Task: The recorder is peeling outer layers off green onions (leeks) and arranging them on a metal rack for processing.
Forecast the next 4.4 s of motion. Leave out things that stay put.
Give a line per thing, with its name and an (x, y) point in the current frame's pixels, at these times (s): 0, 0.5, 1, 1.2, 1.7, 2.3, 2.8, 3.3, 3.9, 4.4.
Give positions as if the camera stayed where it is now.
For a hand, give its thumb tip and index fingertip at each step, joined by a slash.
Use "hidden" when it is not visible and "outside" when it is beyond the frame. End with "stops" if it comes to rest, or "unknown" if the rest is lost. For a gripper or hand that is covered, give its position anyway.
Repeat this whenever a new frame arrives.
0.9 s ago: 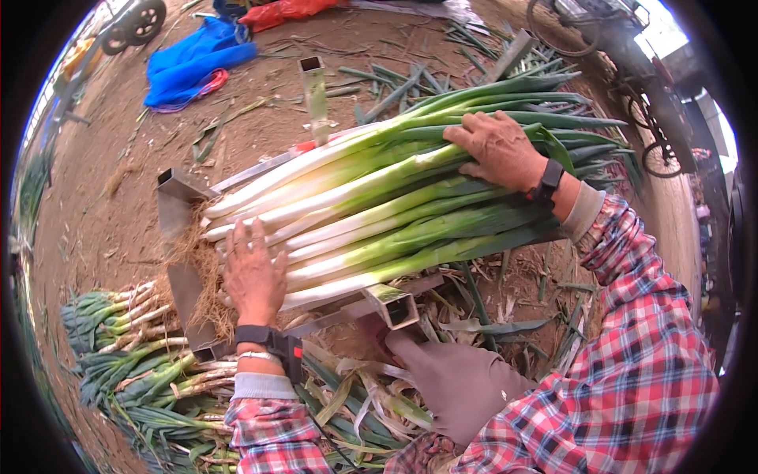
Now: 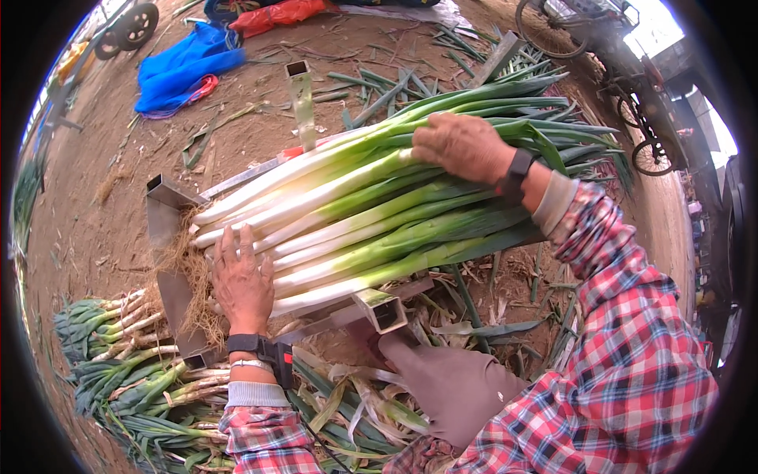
peeled leek with long white stalk: (379, 168) (354, 188) (346, 180) (345, 180) (346, 196) (315, 203) (280, 211) stops
peeled leek with long white stalk: (355, 133) (355, 133) (355, 133) (355, 133) (355, 133) (355, 133) (355, 133) (355, 133) (330, 154) (325, 152)
left hand: (262, 259)/(244, 226) (265, 251)/(245, 222) (234, 239)/(232, 224) (233, 235)/(230, 231) (235, 237)/(228, 233) (233, 235)/(231, 234) (241, 235)/(227, 211) (242, 238)/(228, 217) unknown
right hand: (423, 156)/(423, 140) (405, 190)/(385, 162) (409, 174)/(390, 154) (410, 163)/(392, 147) (407, 182)/(398, 168) (334, 191)/(317, 172) (330, 187)/(307, 177) (337, 212)/(330, 202) (266, 188)/(267, 184) (247, 197)/(251, 184)

